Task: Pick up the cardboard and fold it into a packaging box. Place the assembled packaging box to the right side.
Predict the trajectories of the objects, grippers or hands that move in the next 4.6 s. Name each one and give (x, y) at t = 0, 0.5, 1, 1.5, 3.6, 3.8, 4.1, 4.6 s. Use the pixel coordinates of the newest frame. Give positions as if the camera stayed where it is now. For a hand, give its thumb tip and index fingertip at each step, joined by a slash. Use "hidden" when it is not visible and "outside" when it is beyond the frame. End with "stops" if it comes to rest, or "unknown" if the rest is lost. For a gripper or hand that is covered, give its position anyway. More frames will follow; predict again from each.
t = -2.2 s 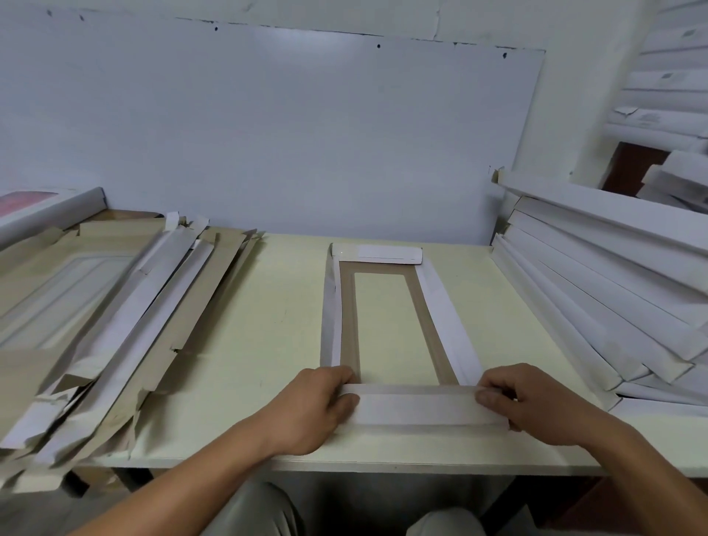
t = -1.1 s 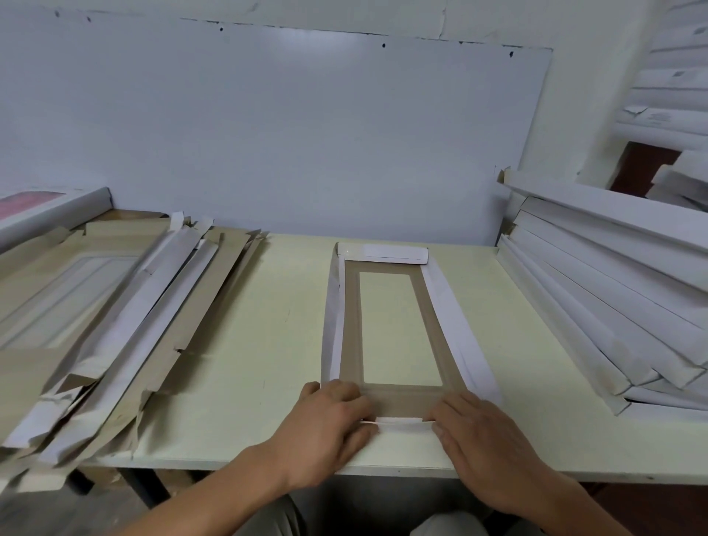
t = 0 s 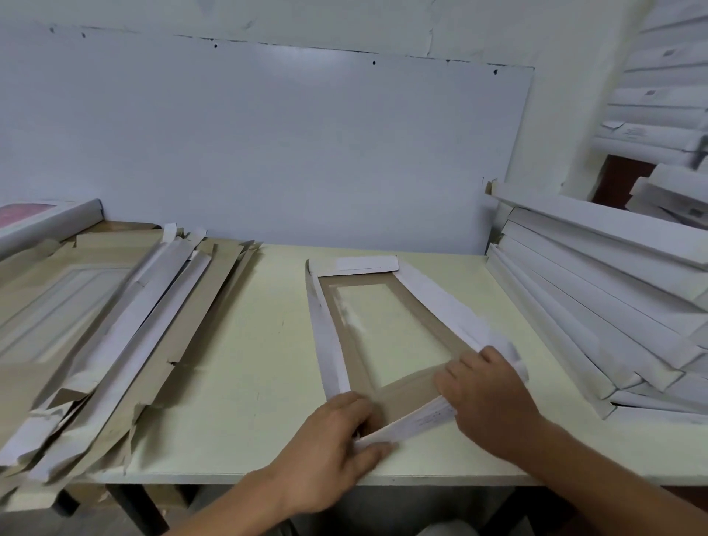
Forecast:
white windowed cardboard box: (389, 334) (451, 278) (623, 190) hidden (666, 197) stops
brown and white windowed box blank: (51, 312) (51, 312) (51, 312) (51, 312) (51, 300) (58, 292) (70, 277) (121, 346)
left hand: (391, 445)/(380, 436) (362, 422)/(358, 402) (362, 423)/(356, 411) unknown
right hand: (467, 390)/(461, 400) (562, 306)/(542, 309) outside unknown

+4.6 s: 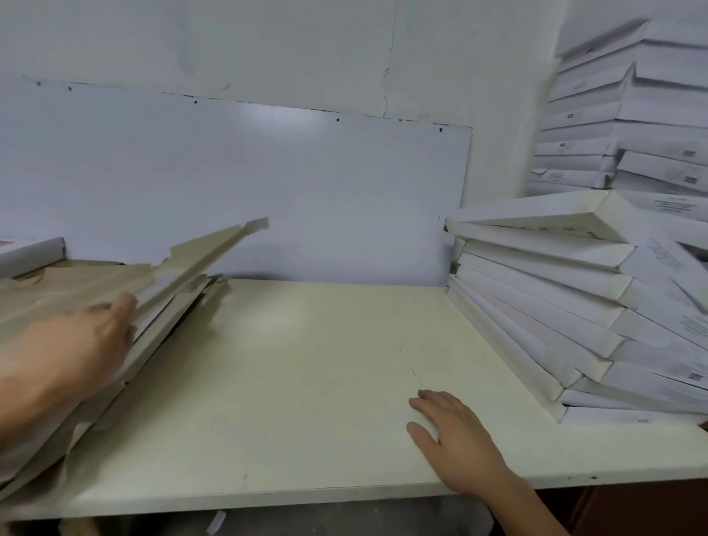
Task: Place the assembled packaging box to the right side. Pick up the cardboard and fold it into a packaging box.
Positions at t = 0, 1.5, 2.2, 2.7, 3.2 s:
brown and white windowed box blank: (77, 304) (334, 384) stops
left hand: (119, 326)/(112, 322) (284, 447)/(292, 439) (269, 446)/(270, 419) (295, 506)/(312, 423) (211, 472)/(226, 443)
right hand: (411, 419)/(409, 392) (402, 427)/(438, 427) (393, 439)/(382, 423) (381, 437)/(381, 393) (440, 466)/(420, 420)

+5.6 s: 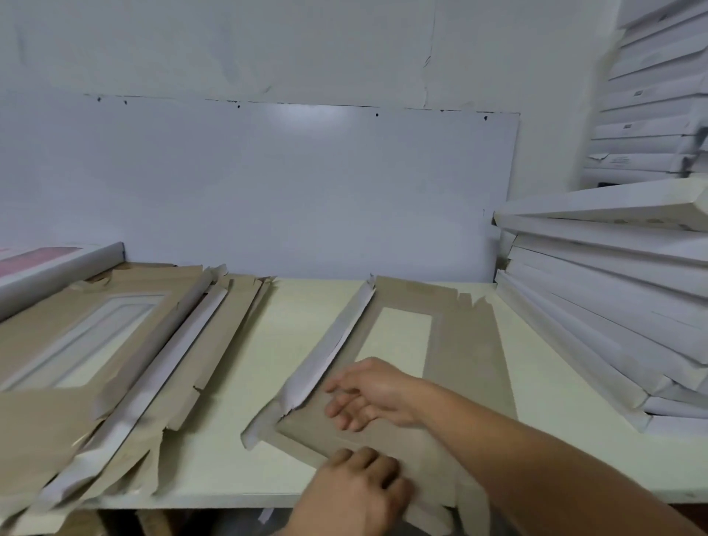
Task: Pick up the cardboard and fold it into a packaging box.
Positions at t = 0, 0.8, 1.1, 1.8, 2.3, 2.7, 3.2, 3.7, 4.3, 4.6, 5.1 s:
brown and white windowed box blank: (393, 351) (392, 366) (385, 387) (385, 387) (389, 393) (404, 384) (401, 382) (393, 367) (395, 349) stops
left hand: outside/(380, 533) (223, 373)/(256, 358) (363, 453)/(356, 433) (272, 473)/(292, 413) (296, 420)/(282, 435) (372, 424)/(376, 416) (316, 418)/(306, 374) (393, 442)/(391, 373) (371, 465)/(358, 469) (375, 434)/(354, 454) (398, 447)/(384, 440)
right hand: (340, 394)/(331, 396) (435, 410)/(464, 416) (384, 425)/(375, 427) (524, 449)/(510, 396) (492, 428)/(488, 439) (402, 431)/(391, 396) (492, 416)/(487, 380) (460, 433)/(498, 439) (422, 464)/(407, 433) (488, 424)/(487, 437) (427, 455)/(419, 405)

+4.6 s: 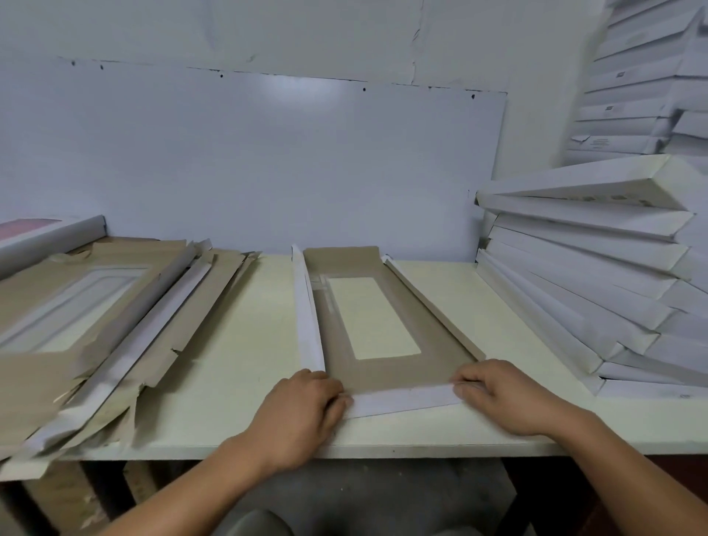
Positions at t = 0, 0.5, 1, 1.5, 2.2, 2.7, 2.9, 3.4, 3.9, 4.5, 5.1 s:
brown and white windowed box blank: (370, 316) (368, 314) (370, 320) (369, 320) (366, 338) (354, 344) (365, 338) (369, 324) (366, 322) (375, 321) (378, 324)
left hand: (347, 394)/(327, 411) (370, 406)/(358, 401) (322, 369)/(340, 360) (353, 398)/(332, 393) (310, 415)/(334, 418) (280, 326)/(287, 298) (367, 408)/(367, 388) (454, 494)/(451, 487) (339, 437)/(349, 431) (309, 414)/(353, 370) (332, 382)/(335, 380)
right hand: (455, 386)/(452, 397) (396, 414)/(392, 371) (433, 367)/(417, 369) (436, 376)/(409, 331) (471, 346)/(447, 347) (400, 395)/(410, 392) (351, 384)/(358, 386) (344, 335)/(342, 343) (455, 389)/(428, 377) (420, 394)/(394, 367) (423, 388)/(402, 380)

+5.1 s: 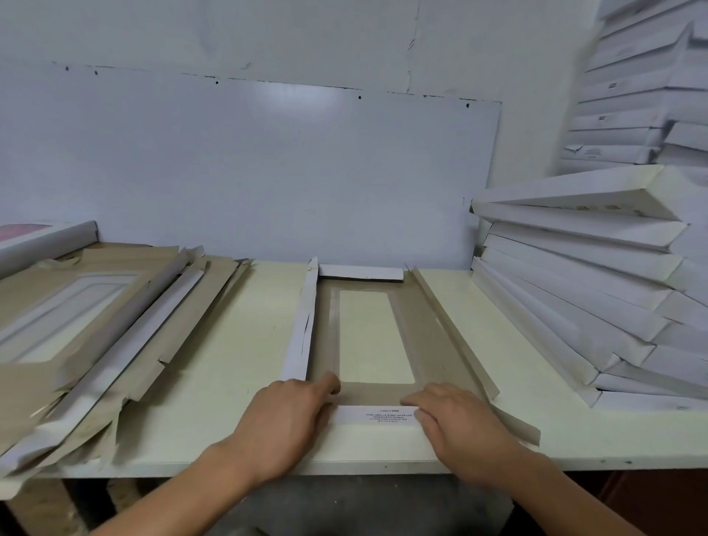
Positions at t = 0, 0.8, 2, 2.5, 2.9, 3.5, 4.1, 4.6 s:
left hand: (323, 395)/(326, 392) (359, 434)/(323, 411) (254, 432)/(299, 395) (298, 397)/(295, 410) (309, 398)/(305, 402) (311, 398)/(303, 406) (310, 399)/(303, 407) (310, 401)/(304, 414)
right hand: (416, 401)/(396, 392) (398, 427)/(409, 379) (353, 498)/(339, 439) (366, 529)/(352, 472) (424, 427)/(422, 440) (482, 407)/(474, 396) (463, 413)/(468, 403) (476, 434)/(457, 420)

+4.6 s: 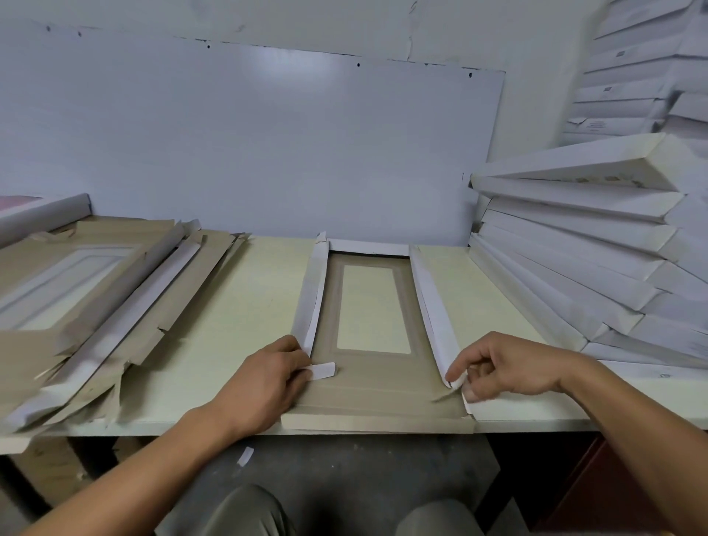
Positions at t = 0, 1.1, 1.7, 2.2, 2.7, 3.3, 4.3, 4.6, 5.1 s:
brown and white windowed box blank: (372, 308) (369, 311) (369, 311) (364, 314) (364, 318) (351, 350) (331, 308) (338, 308) (341, 309)
left hand: (307, 367)/(301, 379) (315, 383)/(314, 391) (323, 346)/(300, 367) (311, 340)/(306, 345) (329, 396)/(345, 396) (188, 356)/(218, 375) (317, 378)/(334, 382) (344, 422)/(351, 393) (339, 392)/(330, 394)
right hand: (466, 398)/(449, 386) (440, 382)/(487, 389) (432, 353)/(470, 367) (426, 386)/(432, 386) (403, 409)/(423, 408) (436, 384)/(436, 377) (355, 369)/(385, 370) (401, 410)/(405, 390) (435, 432)/(407, 415)

